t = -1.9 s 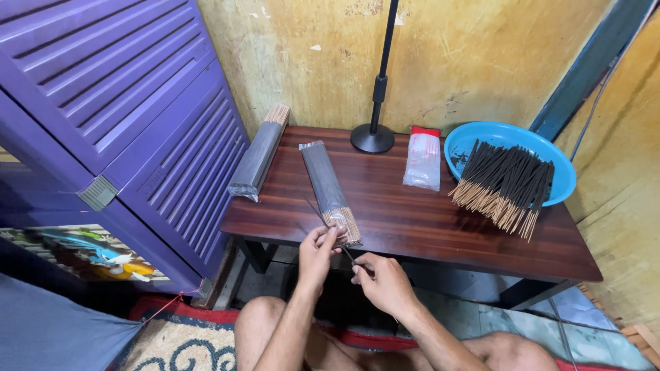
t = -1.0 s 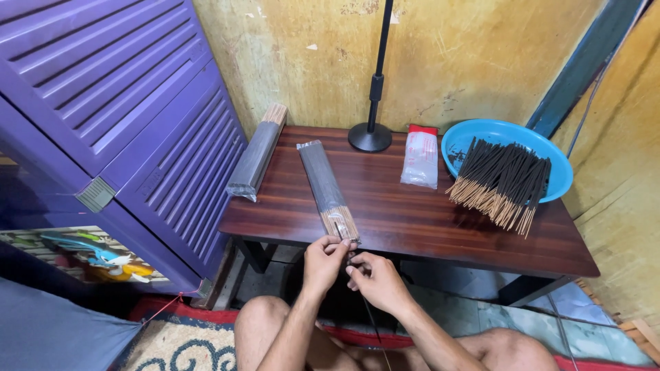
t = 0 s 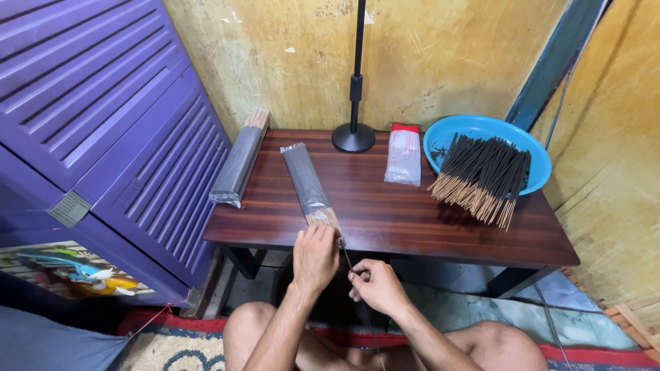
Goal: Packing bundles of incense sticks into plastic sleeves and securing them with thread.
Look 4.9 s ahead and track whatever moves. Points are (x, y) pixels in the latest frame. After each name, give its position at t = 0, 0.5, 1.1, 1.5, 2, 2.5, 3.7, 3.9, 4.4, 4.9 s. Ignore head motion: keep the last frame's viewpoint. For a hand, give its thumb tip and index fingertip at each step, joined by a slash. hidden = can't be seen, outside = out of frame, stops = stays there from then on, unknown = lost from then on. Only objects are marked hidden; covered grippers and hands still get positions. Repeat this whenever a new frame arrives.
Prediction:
pair of incense sticks: (365, 305) (361, 303) (366, 304) (358, 289) (352, 279) (349, 257) (339, 255) (338, 245) stops
left hand: (333, 242)/(333, 237) (342, 255)/(348, 258) (348, 254)/(355, 259) (340, 251)/(340, 271) (327, 222)/(321, 198) stops
right hand: (354, 277)/(351, 278) (352, 276)/(348, 275) (355, 286)/(352, 282) (354, 274)/(347, 273) (354, 280)/(350, 279) (351, 266)/(348, 266) (344, 263)/(340, 265) (345, 262)/(341, 265) (343, 253)/(339, 256) (340, 257)/(337, 259)

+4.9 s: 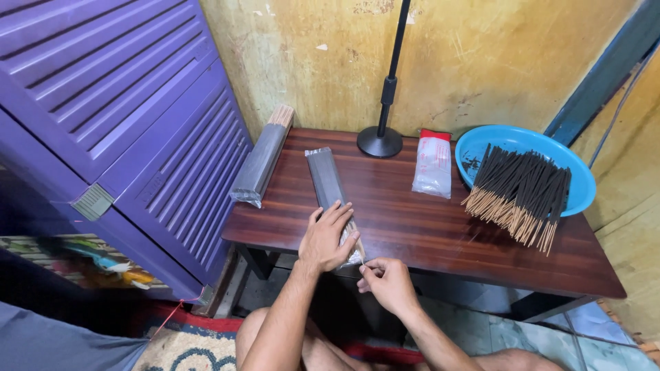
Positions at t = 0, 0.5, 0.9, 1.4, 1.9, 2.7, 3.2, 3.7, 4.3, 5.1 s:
left hand: (356, 235)/(349, 211) (357, 233)/(349, 210) (358, 234)/(352, 212) (358, 234)/(352, 213) (358, 234)/(352, 213) (356, 235)/(352, 214) (354, 235)/(351, 212) (469, 230)/(460, 220) (493, 219)/(487, 214) (459, 221)/(460, 216)
right hand: (365, 271)/(361, 273) (366, 272)/(378, 237) (366, 264)/(376, 237) (366, 261)/(376, 238) (368, 261)/(375, 238) (367, 260)/(376, 238) (399, 267)/(406, 246) (503, 259)/(502, 265) stops

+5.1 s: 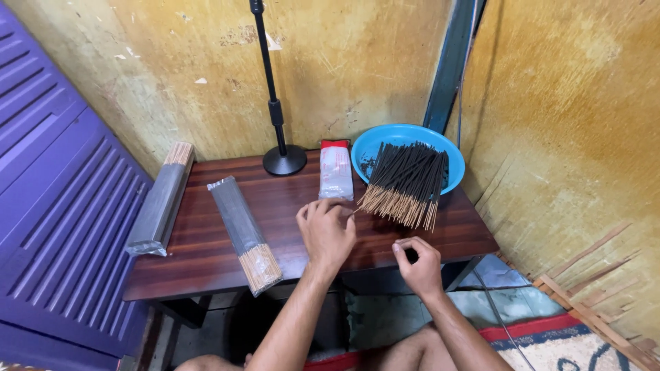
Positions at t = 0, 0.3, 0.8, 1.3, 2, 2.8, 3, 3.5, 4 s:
pair of incense sticks: (372, 198) (353, 222) (296, 258) (237, 272) (270, 300) (314, 340) stops
left hand: (351, 221)/(350, 216) (331, 251)/(330, 246) (280, 281)/(275, 266) (250, 279)/(253, 271) (254, 282)/(258, 279) (262, 294)/(257, 277) (259, 290)/(260, 279) (267, 296)/(262, 295) (274, 304)/(275, 315)
right hand: (395, 246)/(397, 252) (356, 245)/(356, 245) (300, 283)/(295, 277) (280, 318)/(278, 304) (275, 316)/(276, 304) (299, 322)/(297, 320) (304, 329)/(302, 332) (293, 323)/(291, 325) (296, 323)/(294, 325)

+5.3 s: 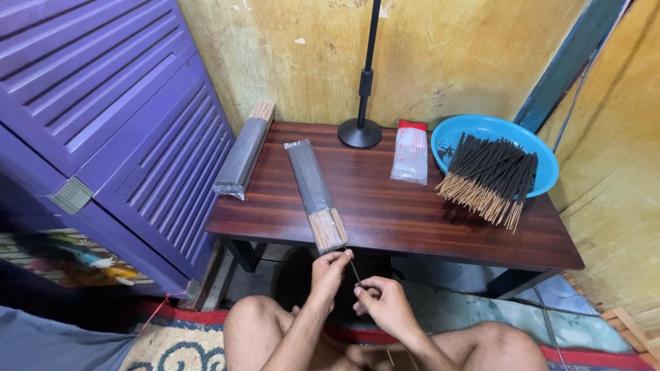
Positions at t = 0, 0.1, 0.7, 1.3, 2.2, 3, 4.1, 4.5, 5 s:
pair of incense sticks: (367, 302) (367, 303) (361, 297) (359, 282) (345, 246) (345, 241) hidden hidden hidden
left hand: (347, 254)/(353, 261) (347, 254)/(353, 265) (337, 252)/(335, 263) (335, 220)/(330, 199) stops
right hand: (359, 291)/(356, 289) (361, 293)/(356, 290) (359, 289)/(349, 291) (358, 284)/(353, 289) (351, 259)/(344, 266) (344, 249)/(341, 251) (347, 247)/(354, 229) stops

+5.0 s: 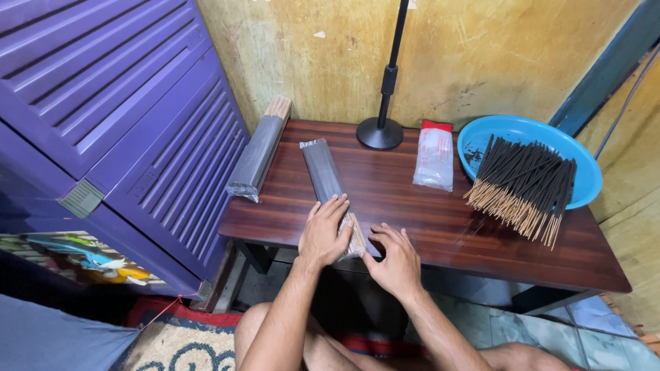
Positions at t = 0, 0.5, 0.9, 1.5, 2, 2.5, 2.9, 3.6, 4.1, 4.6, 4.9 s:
pair of incense sticks: hidden hidden hidden hidden hidden hidden hidden hidden hidden (463, 216) (393, 237)
left hand: (350, 224)/(347, 204) (350, 224)/(348, 204) (350, 224)/(348, 204) (350, 224)/(348, 204) (350, 224)/(348, 204) (349, 223)/(347, 203) (349, 224)/(348, 205) (449, 212)/(443, 207) (461, 209)/(455, 207) (422, 247)/(416, 246) (372, 251)/(370, 246)
right hand: (365, 255)/(370, 238) (361, 255)/(370, 238) (360, 254)/(370, 238) (358, 256)/(369, 237) (354, 257)/(368, 237) (350, 258)/(367, 236) (348, 260)/(367, 237) (471, 260)/(484, 256) (471, 258)/(484, 255) (437, 230)/(435, 229) (389, 253)/(385, 248)

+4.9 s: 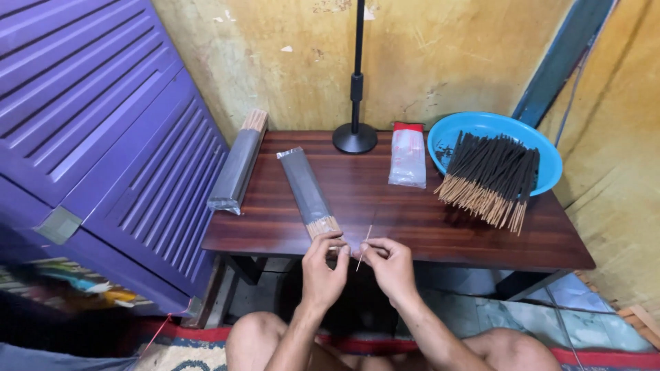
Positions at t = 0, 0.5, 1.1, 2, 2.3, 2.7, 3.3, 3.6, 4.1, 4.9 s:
pair of incense sticks: (367, 235) (311, 248) (324, 273) (365, 312) (370, 318) (370, 320) (360, 318) (360, 319) (361, 319) (355, 316)
left hand: (347, 250)/(345, 245) (307, 245)/(311, 240) (303, 246)/(308, 239) (329, 259)/(323, 244) (326, 261)/(330, 248) (326, 257)/(326, 250) (324, 256)/(323, 249) (326, 257)/(323, 252) (339, 263)/(346, 268) (342, 269)/(344, 271)
right hand: (365, 251)/(362, 247) (333, 292)/(330, 292) (338, 293)/(333, 296) (355, 290)/(352, 290) (363, 302)/(360, 304) (360, 303)/(358, 307) (351, 299)/(349, 303) (350, 291)/(348, 295) (350, 294)/(348, 294) (351, 304)/(347, 299)

